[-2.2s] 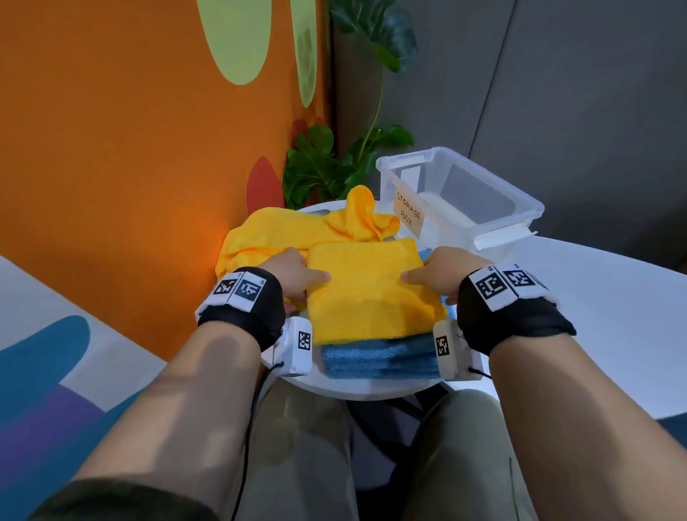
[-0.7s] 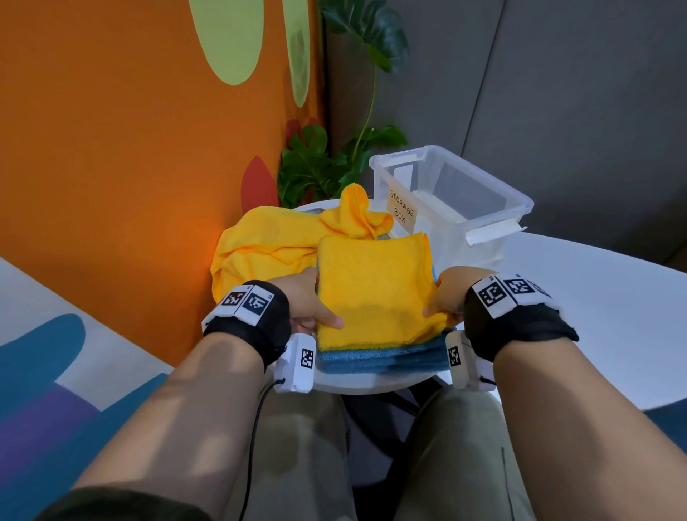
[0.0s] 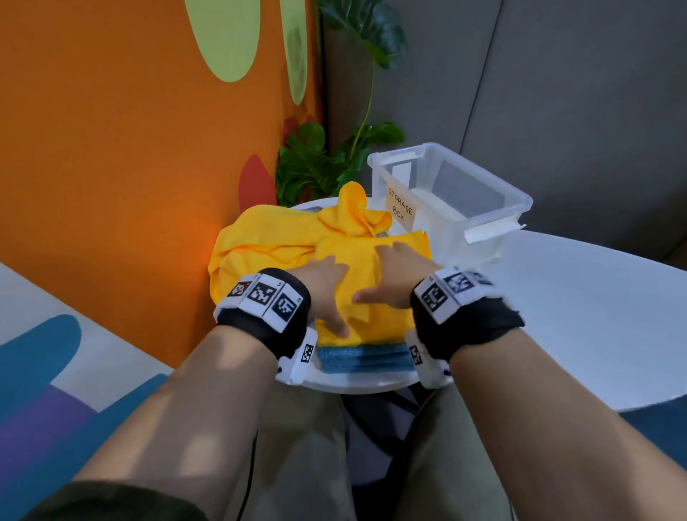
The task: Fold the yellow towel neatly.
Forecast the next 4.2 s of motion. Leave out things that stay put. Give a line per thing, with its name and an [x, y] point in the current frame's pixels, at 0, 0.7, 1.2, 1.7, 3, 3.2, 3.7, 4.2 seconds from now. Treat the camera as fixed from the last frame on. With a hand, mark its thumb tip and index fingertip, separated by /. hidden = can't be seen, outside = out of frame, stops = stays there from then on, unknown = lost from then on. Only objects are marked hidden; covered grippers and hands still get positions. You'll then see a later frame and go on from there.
yellow towel: [320, 221] [320, 221] [320, 221] [317, 221] [310, 156] [307, 156] [320, 170] [319, 157]
left hand: [345, 335]/[346, 265] [339, 354]/[340, 270] [333, 300]/[331, 256] [286, 252]/[285, 225] [311, 37]/[304, 61] [300, 30]/[292, 53] [311, 101]/[291, 105] [201, 61]/[208, 67]
right hand: [352, 296]/[380, 248] [355, 313]/[389, 275] [331, 291]/[358, 277] [340, 292]/[355, 275] [308, 169]/[330, 162] [341, 152]/[341, 162] [395, 136]/[387, 144] [463, 58]/[459, 61]

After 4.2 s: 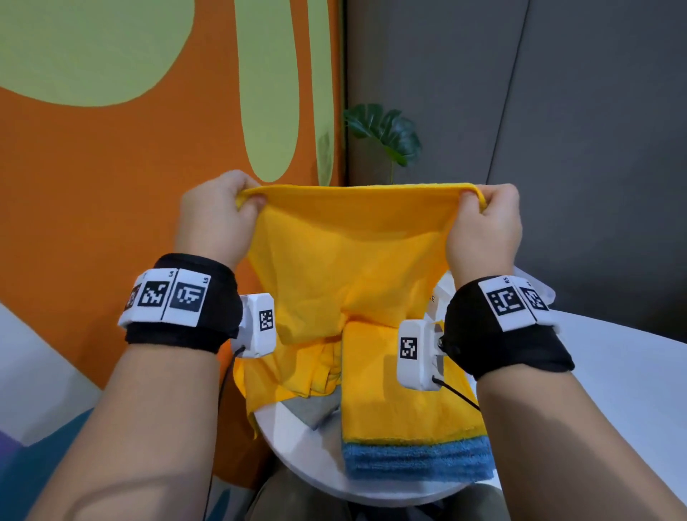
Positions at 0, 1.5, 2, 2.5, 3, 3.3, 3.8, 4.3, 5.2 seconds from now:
yellow towel: [352, 263] [362, 364] [370, 370] [369, 370] [372, 363] [371, 356] [368, 340] [367, 353] [359, 343]
left hand: [259, 189]/[264, 192] [287, 252]/[274, 263] [355, 280]/[359, 302] [357, 285]/[377, 287] [362, 299]/[363, 284] [368, 306]/[346, 302] [334, 280]/[313, 279] [368, 270]/[351, 262] [288, 256]/[309, 256]
right hand: [479, 188]/[475, 190] [441, 262]/[439, 280] [376, 282]/[372, 284] [370, 271]/[366, 268] [390, 271]/[376, 259] [413, 254]/[394, 243] [441, 241]/[418, 232] [398, 256]/[376, 244] [423, 248]/[405, 233]

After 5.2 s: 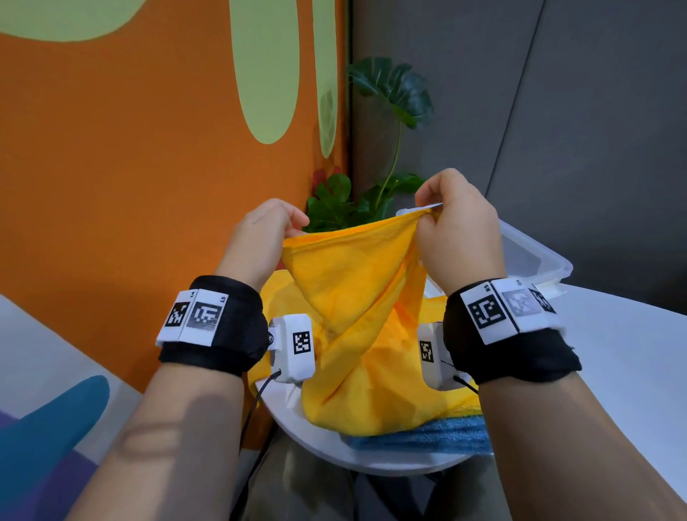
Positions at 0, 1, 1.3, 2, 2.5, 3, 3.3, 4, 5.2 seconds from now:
yellow towel: [365, 317] [362, 329] [360, 329] [356, 321] [327, 274] [315, 263] [310, 261] [333, 250] [353, 314]
left hand: [288, 223]/[311, 222] [359, 230]/[351, 223] [354, 221]/[359, 218] [329, 190]/[337, 184] [216, 155]/[222, 141] [145, 163]/[141, 149] [135, 180]/[135, 166] [154, 195]/[150, 184] [330, 236]/[320, 241]
right hand: [438, 214]/[419, 198] [374, 222]/[376, 213] [356, 237]/[365, 239] [376, 268]/[388, 280] [406, 270]/[407, 278] [454, 253]/[449, 262] [463, 235]/[460, 253] [501, 205]/[490, 211] [366, 234]/[369, 250]

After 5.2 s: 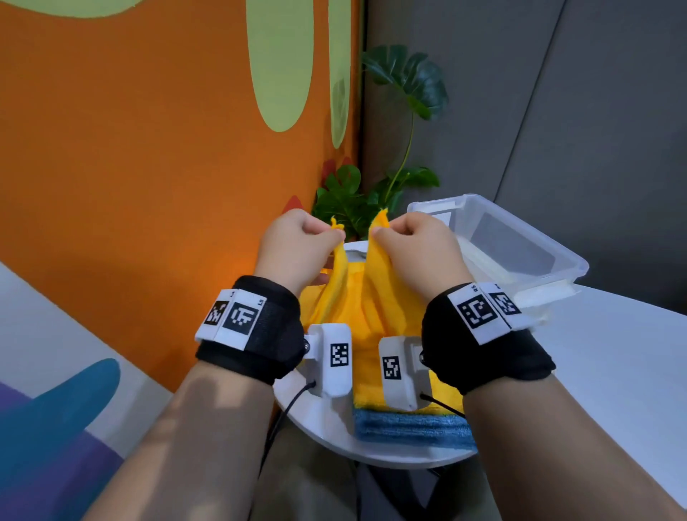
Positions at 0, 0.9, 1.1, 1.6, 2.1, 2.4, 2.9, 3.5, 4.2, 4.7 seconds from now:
yellow towel: [365, 306] [367, 295] [375, 286] [373, 280] [365, 291] [365, 306] [382, 260] [376, 274] [387, 291] [411, 351]
left hand: [343, 227]/[333, 231] [354, 245]/[354, 213] [343, 266]/[344, 251] [318, 231]/[310, 227] [323, 223]/[323, 219] [357, 238]/[358, 233] [352, 286]/[351, 265] [366, 253]/[361, 227] [350, 223]/[362, 225] [369, 318]/[341, 314]
right hand: [381, 225]/[383, 242] [378, 234]/[352, 224] [390, 217]/[364, 207] [441, 215]/[424, 202] [433, 258]/[432, 235] [352, 258]/[357, 217] [410, 190]/[401, 192] [404, 199]/[392, 203] [460, 237]/[452, 225] [461, 265]/[477, 249]

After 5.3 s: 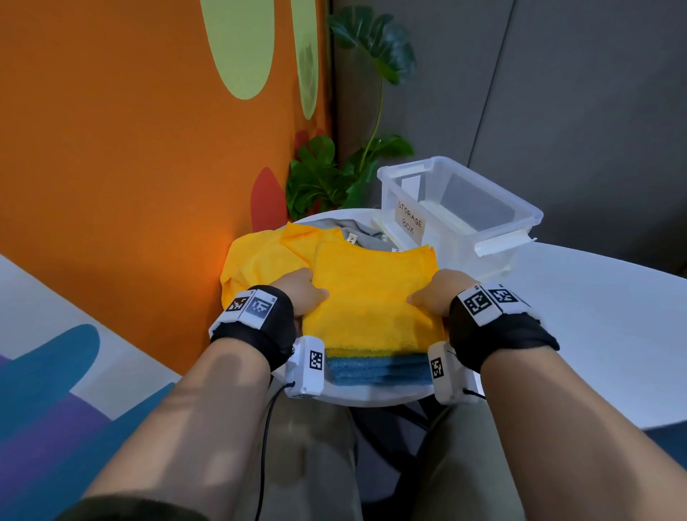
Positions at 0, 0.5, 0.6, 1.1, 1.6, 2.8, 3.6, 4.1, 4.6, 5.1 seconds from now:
yellow towel: [371, 295] [384, 298] [386, 299] [389, 295] [357, 302] stops
yellow towel: [268, 258] [268, 258] [268, 258] [268, 258] [268, 258] [268, 258] [286, 255] [267, 216] [259, 205] [242, 157]
left hand: [328, 288]/[317, 290] [356, 307]/[331, 283] [354, 320]/[332, 283] [354, 311]/[330, 276] [353, 344]/[355, 280] [335, 314]/[329, 270] [255, 250]/[260, 234] [243, 163]/[259, 160] [195, 187]/[214, 174] [156, 107]/[154, 102]
right hand: [413, 293]/[430, 298] [428, 282]/[445, 288] [434, 296]/[449, 296] [433, 291]/[444, 290] [359, 320]/[393, 280] [330, 298]/[360, 283] [332, 301]/[353, 288] [294, 203]/[329, 145] [344, 135]/[338, 147] [359, 77]/[352, 81]

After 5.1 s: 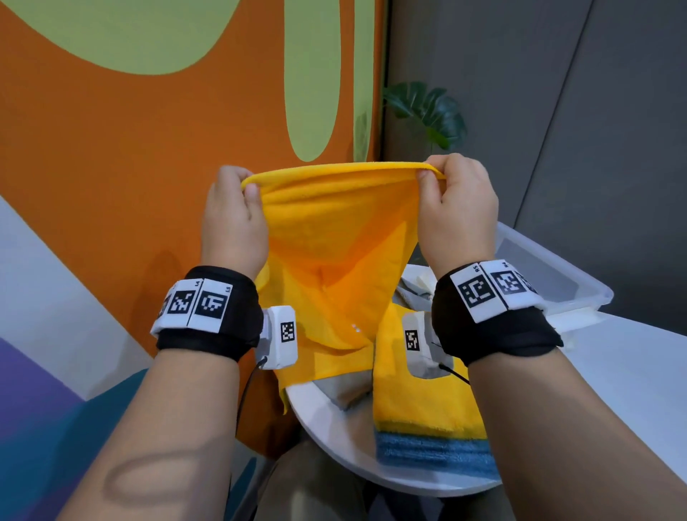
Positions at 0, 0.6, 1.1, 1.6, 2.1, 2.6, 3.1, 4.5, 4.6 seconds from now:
yellow towel: [338, 247] [362, 238] [363, 302] [376, 321] [371, 313] [372, 316] [356, 298] [365, 286] [365, 293]
left hand: [248, 181]/[245, 175] [202, 193]/[223, 164] [253, 176]/[261, 184] [327, 226]/[338, 221] [368, 228]/[365, 233] [368, 223]/[364, 224] [326, 194]/[326, 195] [313, 212]/[304, 200] [322, 216]/[315, 198]
right hand: [435, 164]/[425, 165] [534, 112]/[519, 107] [495, 171]/[506, 160] [420, 241]/[451, 207] [389, 227]/[385, 218] [378, 235]/[378, 213] [379, 273]/[384, 286] [450, 203]/[445, 208] [442, 208]/[435, 210]

